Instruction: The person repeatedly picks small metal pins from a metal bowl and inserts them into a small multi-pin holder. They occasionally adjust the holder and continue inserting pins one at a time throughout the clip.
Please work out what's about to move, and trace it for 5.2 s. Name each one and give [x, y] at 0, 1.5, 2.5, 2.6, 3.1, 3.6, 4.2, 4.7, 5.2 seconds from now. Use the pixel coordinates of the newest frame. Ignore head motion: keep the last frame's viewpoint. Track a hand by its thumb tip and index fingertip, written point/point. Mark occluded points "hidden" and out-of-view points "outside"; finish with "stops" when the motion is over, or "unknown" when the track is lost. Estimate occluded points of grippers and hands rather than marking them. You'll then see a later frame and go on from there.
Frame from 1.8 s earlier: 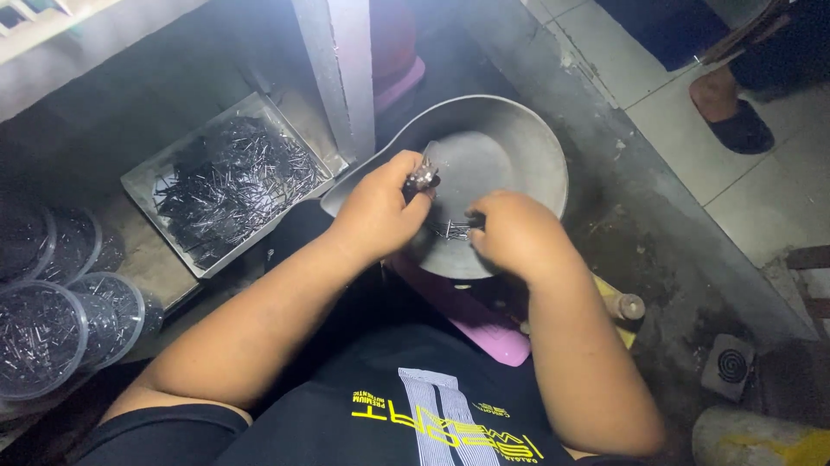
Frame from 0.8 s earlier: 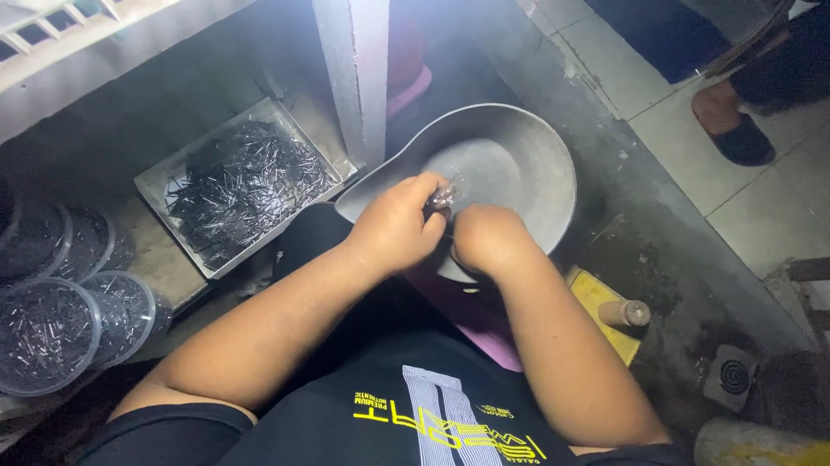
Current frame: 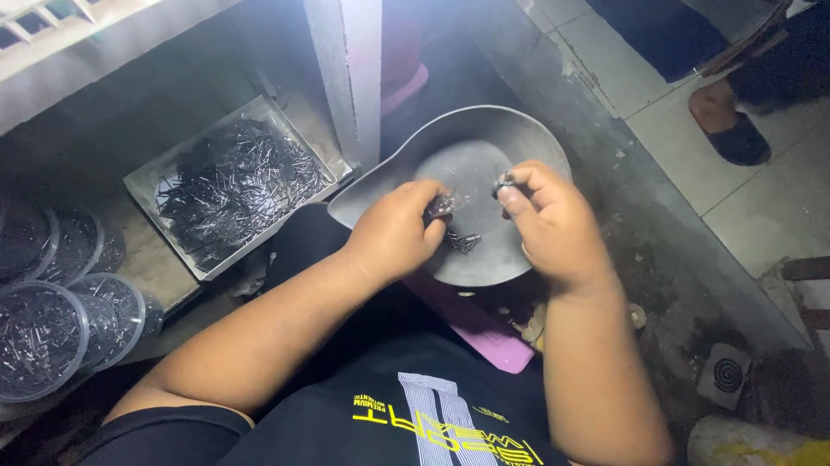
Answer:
small clear plastic pouch of metal pins: [442, 206] [449, 205] [425, 164] [425, 168] [422, 192] [421, 196] [426, 200] [448, 209] [447, 208]
pinch of small metal pins: [504, 180] [469, 194] hidden hidden hidden hidden hidden hidden hidden
left hand: [436, 220]/[440, 198] [451, 223]/[452, 198] [437, 192]/[424, 168] [438, 200]/[424, 171] [427, 206]/[426, 172] [428, 211]/[424, 178] [429, 216]/[428, 184] [443, 224]/[447, 193] [443, 222]/[447, 190]
right hand: [507, 189]/[497, 190] [467, 224]/[472, 178] [447, 247]/[452, 228] [447, 242]/[449, 229] [450, 237]/[449, 239] [455, 246]/[457, 254] [461, 234]/[462, 232] [498, 190]/[487, 200] [496, 197]/[488, 203]

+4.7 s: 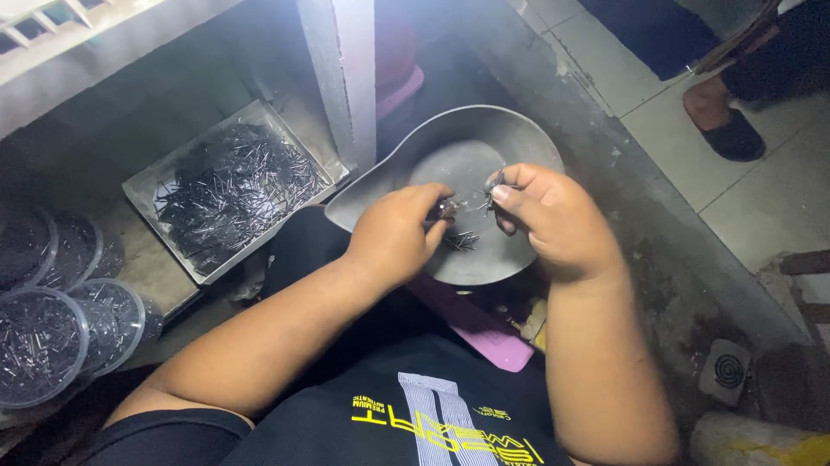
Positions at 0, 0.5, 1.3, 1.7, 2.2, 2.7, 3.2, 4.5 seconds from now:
pinch of small metal pins: [490, 194] [493, 195] [492, 176] [484, 181] [474, 195] hidden hidden hidden
left hand: [441, 223]/[445, 192] [441, 221]/[445, 189] [444, 222]/[448, 191] [447, 223]/[448, 192] [447, 223]/[448, 192] [462, 220]/[464, 180] [473, 218]/[461, 190] [452, 213]/[448, 179]
right hand: [495, 188]/[484, 198] [494, 195]/[485, 201] [496, 181]/[485, 183] [485, 188]/[484, 179] [490, 198]/[481, 181] [469, 222]/[472, 180] [466, 213]/[471, 200] [458, 226]/[469, 197]

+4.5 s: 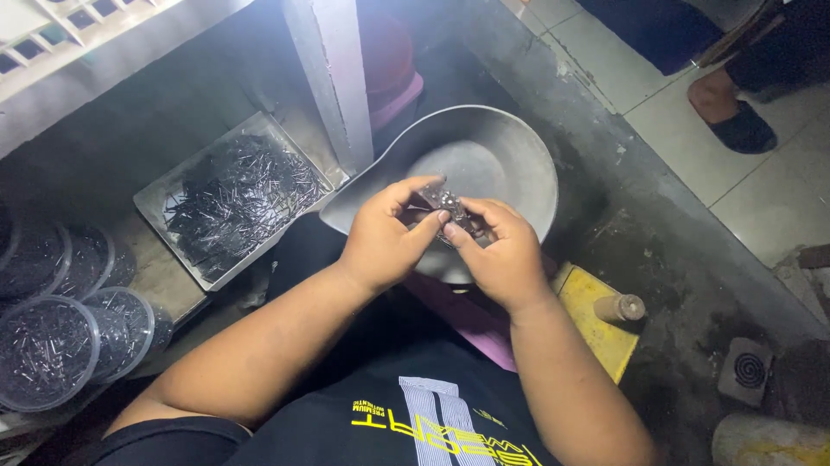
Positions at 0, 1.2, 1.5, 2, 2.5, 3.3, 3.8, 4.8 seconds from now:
small clear plastic pouch of metal pins: [446, 208] [448, 204] [451, 208] [451, 207] [442, 197] [450, 204] [442, 202] [425, 203]
left hand: [442, 214]/[437, 181] [439, 216]/[438, 198] [440, 210]/[437, 200] [442, 214]/[446, 176] [446, 216]/[435, 166] [449, 212]/[444, 189] [445, 209]/[443, 195] [438, 210]/[434, 188]
right hand: [449, 227]/[459, 198] [445, 222]/[439, 207] [442, 224]/[436, 215] [449, 224]/[434, 205] [447, 225]/[457, 192] [450, 230]/[465, 200] [447, 229]/[463, 199] [442, 232]/[447, 202]

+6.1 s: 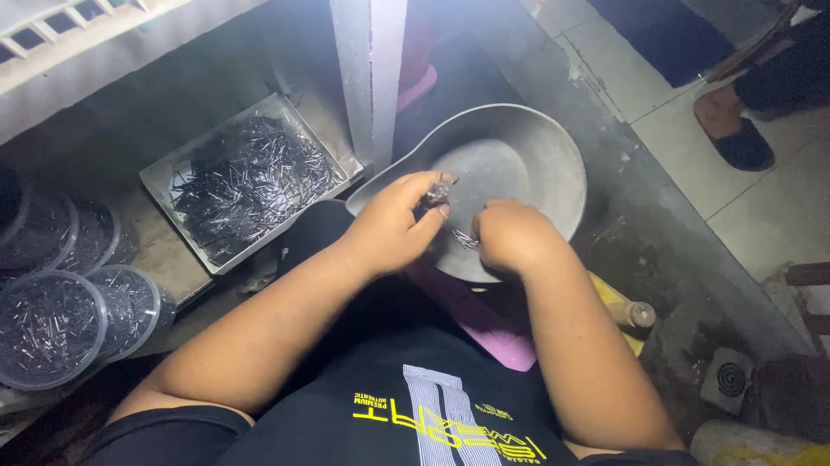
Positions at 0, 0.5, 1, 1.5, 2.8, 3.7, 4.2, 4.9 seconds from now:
small clear plastic pouch of metal pins: [436, 195] [435, 206] [438, 207] [442, 208] [448, 211] [456, 210] [475, 210] [487, 209]
pinch of small metal pins: hidden hidden hidden [487, 199] [490, 180] hidden hidden hidden
left hand: [444, 207]/[450, 181] [452, 214]/[448, 200] [450, 216]/[447, 202] [451, 217]/[446, 205] [460, 221]/[454, 205] [472, 225]/[469, 204] [476, 221]/[470, 204] [474, 228]/[485, 195]
right hand: [482, 250]/[483, 238] [491, 242]/[494, 250] [488, 240]/[489, 248] [494, 204]/[485, 196] [491, 177]/[481, 182] [502, 195]/[503, 171] [466, 218]/[475, 198] [481, 218]/[492, 200]

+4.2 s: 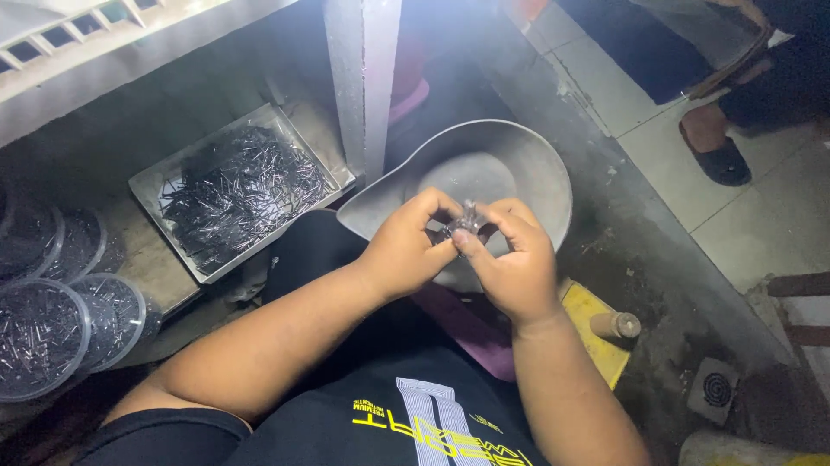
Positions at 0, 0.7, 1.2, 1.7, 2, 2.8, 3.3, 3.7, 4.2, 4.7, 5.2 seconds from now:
small clear plastic pouch of metal pins: [464, 223] [476, 222] [476, 215] [473, 217] [471, 218] [488, 223] [463, 206] [464, 214] [473, 224] [442, 201] [428, 207]
left hand: [466, 233]/[460, 217] [463, 240]/[474, 208] [459, 231]/[465, 204] [457, 218]/[462, 206] [462, 227]/[456, 215] [468, 225]/[462, 196] [456, 210]/[459, 193] [456, 219]/[461, 200] [464, 230]/[468, 217] [442, 218]/[445, 192] [422, 219]/[430, 194]
right hand: [455, 230]/[464, 211] [469, 230]/[480, 213] [473, 221]/[476, 215] [461, 237]/[461, 216] [459, 246]/[463, 202] [466, 228]/[485, 222] [463, 247]/[530, 192] [459, 246]/[471, 201] [458, 242]/[464, 236] [473, 238]/[479, 205] [464, 254]/[475, 247]

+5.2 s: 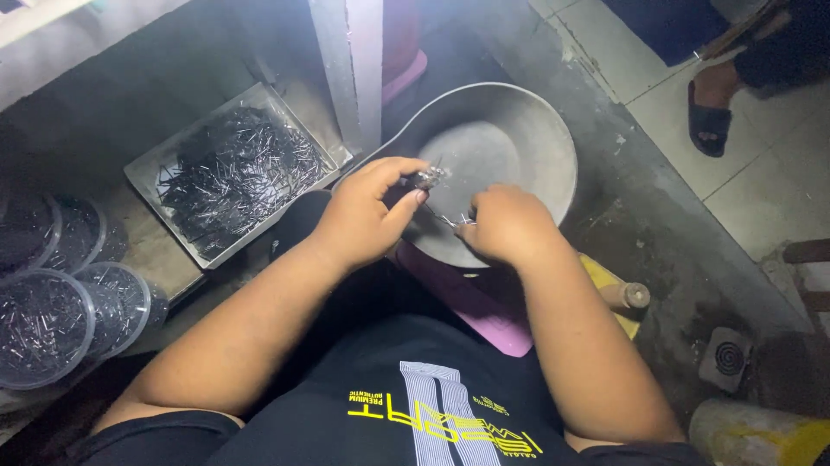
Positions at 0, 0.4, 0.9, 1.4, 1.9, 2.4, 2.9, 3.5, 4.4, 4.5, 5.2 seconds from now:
small clear plastic pouch of metal pins: [425, 180] [429, 187] [432, 179] [431, 179] [437, 183] [433, 190] stops
pinch of small metal pins: hidden hidden hidden hidden hidden [479, 193] [503, 176] [489, 178] [476, 179] stops
left hand: [420, 192]/[428, 165] [429, 200]/[440, 175] [429, 190]/[437, 169] [428, 189]/[440, 167] [432, 196]/[441, 168] [439, 204]/[444, 177] stops
right hand: [466, 228]/[477, 221] [473, 225]/[479, 222] [482, 223]/[483, 228] [484, 227]/[485, 232] [480, 228]/[486, 236] [479, 205]/[479, 201] [505, 184]/[504, 171] [497, 192]/[486, 176] [490, 181]/[477, 167] [493, 178]/[478, 165] [490, 175]/[481, 161]

